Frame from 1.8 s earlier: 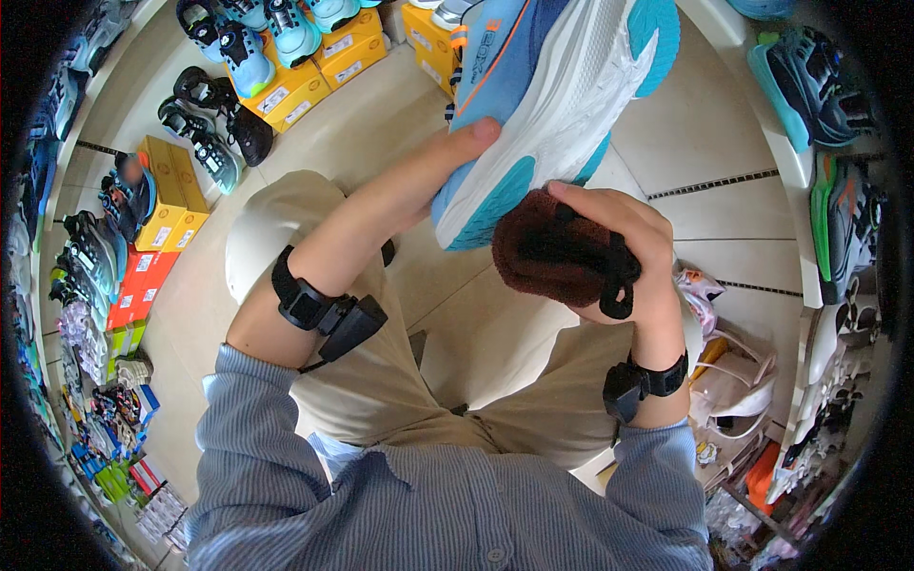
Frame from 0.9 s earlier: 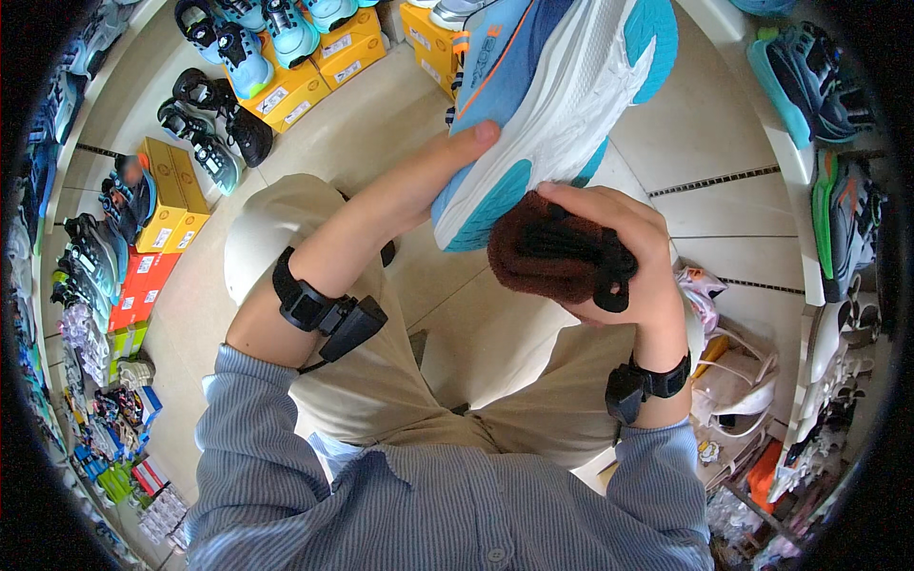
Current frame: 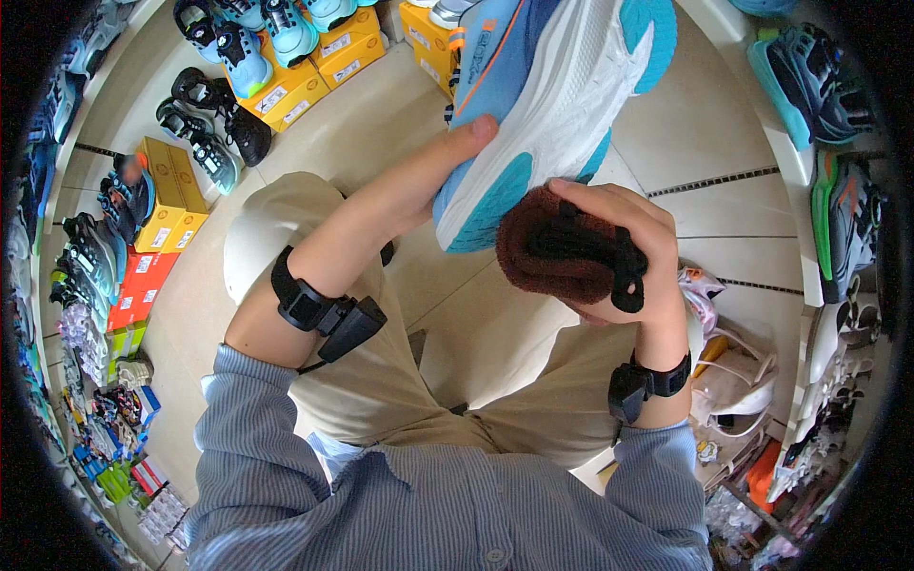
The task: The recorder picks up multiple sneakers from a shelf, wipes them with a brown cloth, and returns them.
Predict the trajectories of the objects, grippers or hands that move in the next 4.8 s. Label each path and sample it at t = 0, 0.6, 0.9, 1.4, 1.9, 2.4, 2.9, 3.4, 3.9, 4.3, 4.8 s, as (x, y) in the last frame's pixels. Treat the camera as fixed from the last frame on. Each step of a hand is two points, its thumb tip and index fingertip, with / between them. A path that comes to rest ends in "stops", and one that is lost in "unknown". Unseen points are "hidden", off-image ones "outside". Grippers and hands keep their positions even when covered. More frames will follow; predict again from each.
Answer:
light blue sneaker with orange accents: (546, 91) (543, 91) (531, 85) (555, 90) (547, 88) (543, 91) (545, 92) (551, 94) (555, 94) (547, 114) (528, 96)
folded brown cloth: (566, 250) (563, 251) (566, 251) (569, 269) (578, 262) (569, 263) (570, 269) (557, 279) (544, 278) (640, 190) (520, 232)
right hand: (562, 276)/(559, 196) (565, 279)/(556, 194) (568, 282)/(558, 183) (572, 304)/(551, 206) (566, 298)/(559, 194) (562, 284)/(554, 196) (572, 306)/(548, 204) (564, 313)/(537, 209) (548, 308)/(528, 203) (614, 210)/(663, 139) (541, 253)/(528, 189)

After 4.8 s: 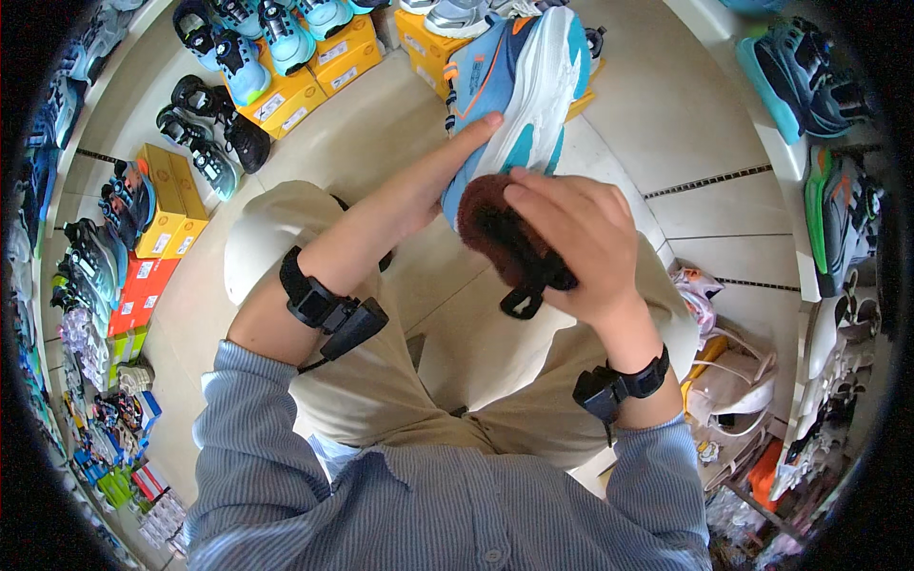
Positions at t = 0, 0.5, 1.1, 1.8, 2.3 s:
light blue sneaker with orange accents: (520, 103) (536, 159) (539, 170) outside outside
folded brown cloth: (511, 236) (691, 148) (684, 157) (621, 165) (609, 170)
left hand: (494, 118)/(522, 140) (482, 154)/(505, 177) (486, 174)/(512, 189) outside outside
right hand: (533, 256)/(518, 194) (679, 155)/(719, 121) (663, 178)/(724, 145) (619, 167)/(652, 137) (596, 182)/(635, 137)

